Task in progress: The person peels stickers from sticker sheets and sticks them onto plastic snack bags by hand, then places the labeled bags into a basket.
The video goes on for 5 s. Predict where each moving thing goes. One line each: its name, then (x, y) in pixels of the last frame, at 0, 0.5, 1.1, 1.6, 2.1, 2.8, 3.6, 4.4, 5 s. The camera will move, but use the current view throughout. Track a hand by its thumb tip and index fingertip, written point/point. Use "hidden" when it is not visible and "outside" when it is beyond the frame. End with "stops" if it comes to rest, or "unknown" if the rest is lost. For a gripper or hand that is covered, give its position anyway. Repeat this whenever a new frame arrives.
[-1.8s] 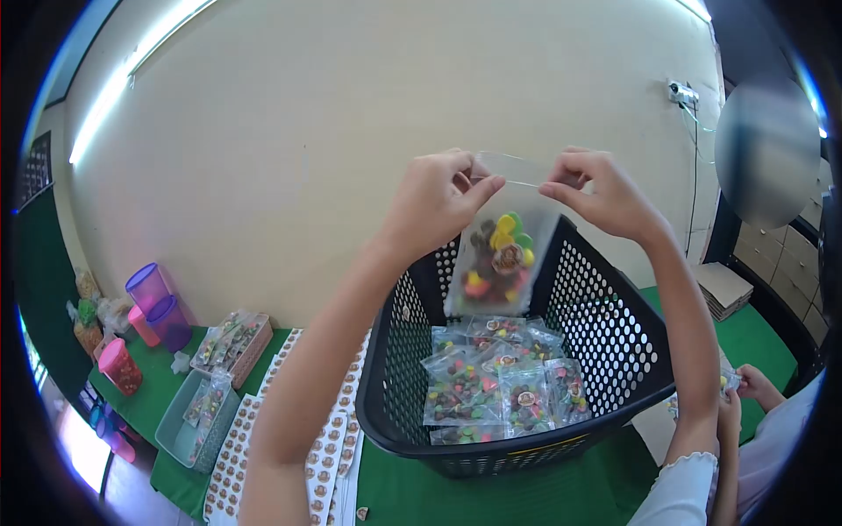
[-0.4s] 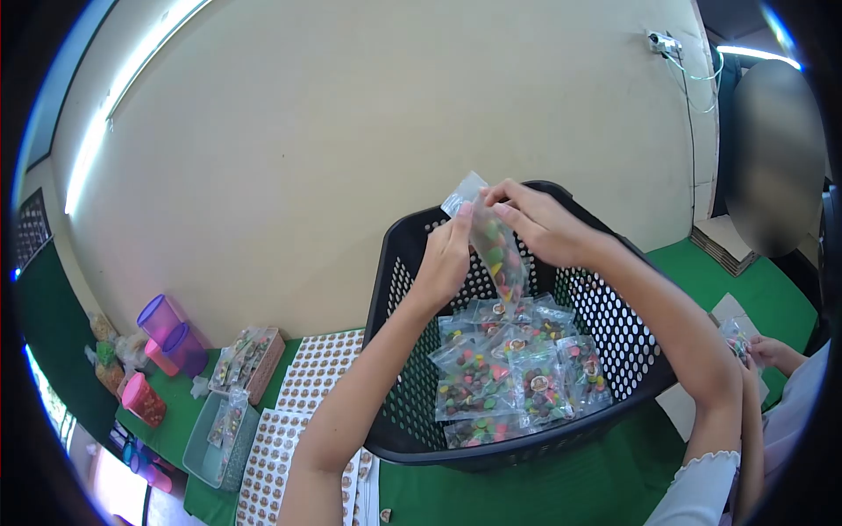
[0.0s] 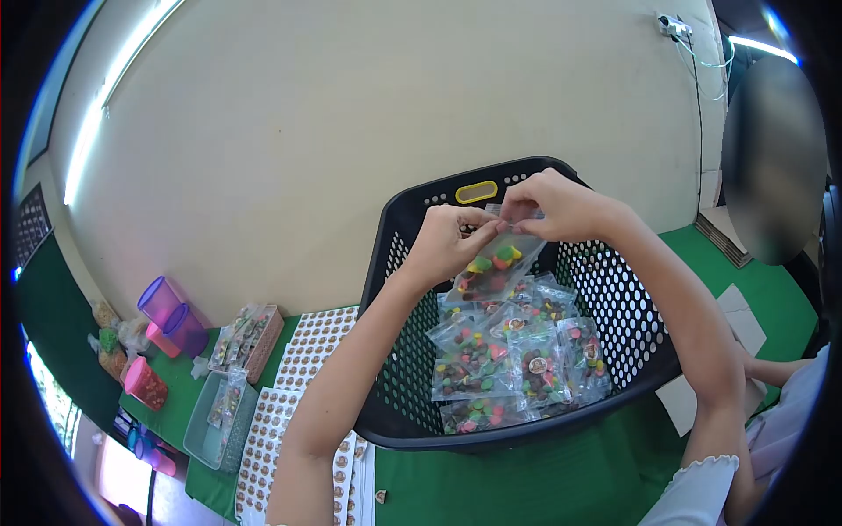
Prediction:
clear zip bag of colorful snacks: (497, 260) (496, 260) (523, 235) (498, 253) (490, 200) (503, 272) (503, 272) hidden hidden
left hand: (501, 227)/(496, 225) (490, 221)/(474, 222) (501, 208)/(499, 200) (497, 228)/(481, 231) (491, 211)/(483, 196) (431, 190)/(392, 176) (431, 414)/(402, 443) (409, 412)/(390, 443) (264, 504)/(260, 494)
right hand: (521, 231)/(511, 221) (507, 221)/(525, 219) (483, 185)/(498, 215) (519, 206)/(516, 207) (500, 217)/(508, 222) (540, 158)/(567, 160) (522, 191)/(533, 175) (457, 449)/(473, 431) outside

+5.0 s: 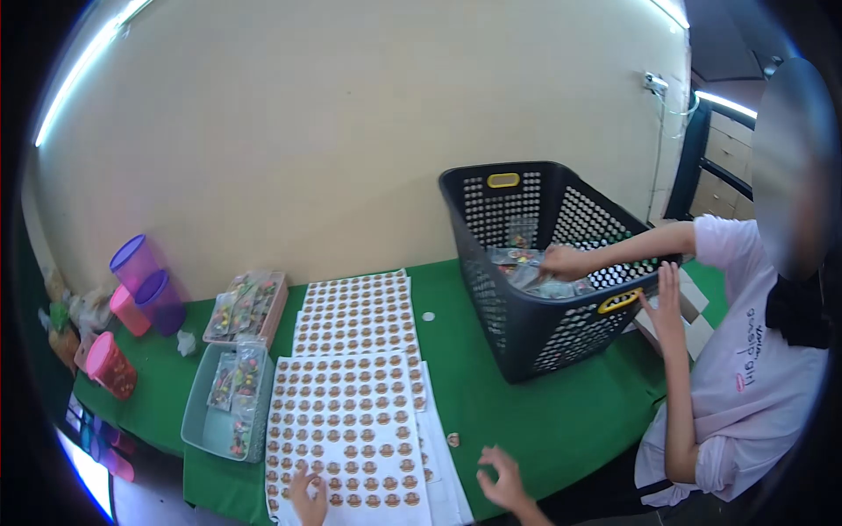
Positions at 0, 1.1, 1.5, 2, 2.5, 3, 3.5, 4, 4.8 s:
left hand: (323, 486)/(314, 475) (271, 500)/(244, 486) (273, 503)/(250, 486) (272, 504)/(263, 499) (266, 506)/(265, 496) (265, 511)/(268, 490) unknown
right hand: (480, 473)/(483, 463) outside outside (272, 518)/(272, 511) (273, 501)/(276, 500) (273, 501)/(275, 499) (271, 501)/(274, 500) (266, 511)/(269, 507) (263, 513)/(265, 512)

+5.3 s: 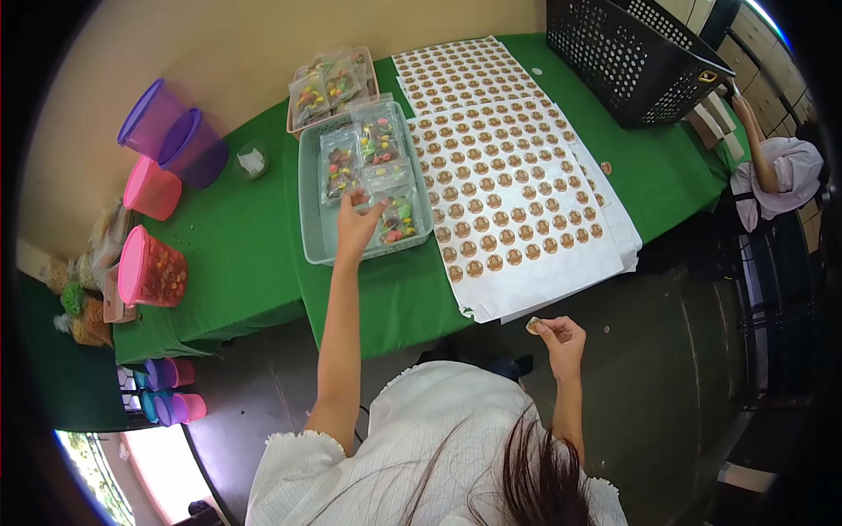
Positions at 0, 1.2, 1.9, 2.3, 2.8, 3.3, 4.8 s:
clear zip bag of colorful snacks: (396, 216) (530, 264) (599, 295) (669, 295) (727, 340) (731, 267) (719, 116)
round brown logo sticker: (534, 325) (534, 305) hidden hidden (727, 354) (732, 276) (741, 118)
left hand: (383, 203)/(367, 194) (535, 304)/(525, 269) (594, 313)/(606, 284) (677, 332)/(679, 301) (728, 357)/(730, 335) (736, 274)/(727, 279) (743, 111)/(739, 105)
right hand: (538, 327)/(540, 324) (553, 331)/(550, 300) (609, 324)/(618, 303) (699, 325)/(708, 328) (733, 353)/(727, 352) (744, 271)/(736, 270) (744, 122)/(736, 112)

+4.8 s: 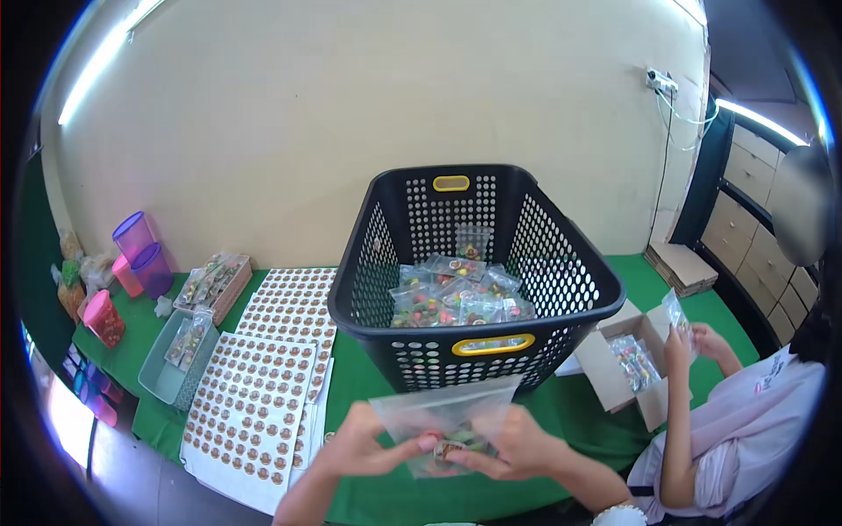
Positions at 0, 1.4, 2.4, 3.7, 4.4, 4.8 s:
clear zip bag of colorful snacks: (447, 427) (456, 258) (445, 258) (473, 231) (482, 211) (462, 168)
round brown logo sticker: (447, 451) (453, 265) (443, 268) (471, 245) (475, 221) (473, 177)
left hand: (434, 443)/(439, 427) (459, 224)/(451, 220) (459, 220)/(424, 218) (469, 212)/(451, 212) (473, 216)/(453, 192) (473, 187)/(464, 164)
right hand: (452, 459)/(459, 434) (471, 225)/(481, 225) (490, 236)/(495, 224) (498, 213)/(498, 188) (498, 193)/(505, 206) (499, 174)/(504, 167)

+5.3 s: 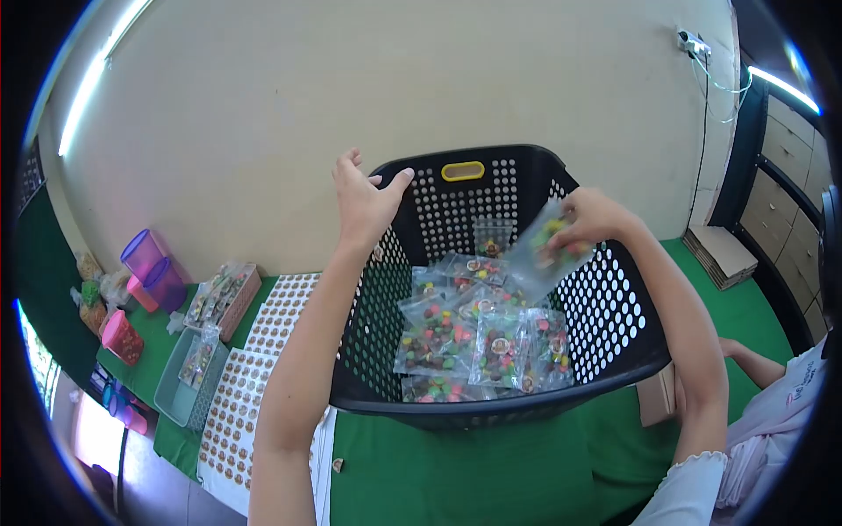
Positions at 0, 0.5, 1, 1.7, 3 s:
clear zip bag of colorful snacks: (547, 249) (511, 231) hidden hidden hidden
round brown logo sticker: (503, 206) (521, 224) hidden hidden hidden
left hand: (407, 171)/(354, 154) (405, 178)/(367, 164) (217, 393)/(207, 374) (374, 468)/(358, 454) (246, 500)/(229, 485)
right hand: (554, 238)/(567, 225) (546, 214)/(566, 220) (706, 263)/(684, 237) outside/(407, 515) (285, 501)/(286, 493)

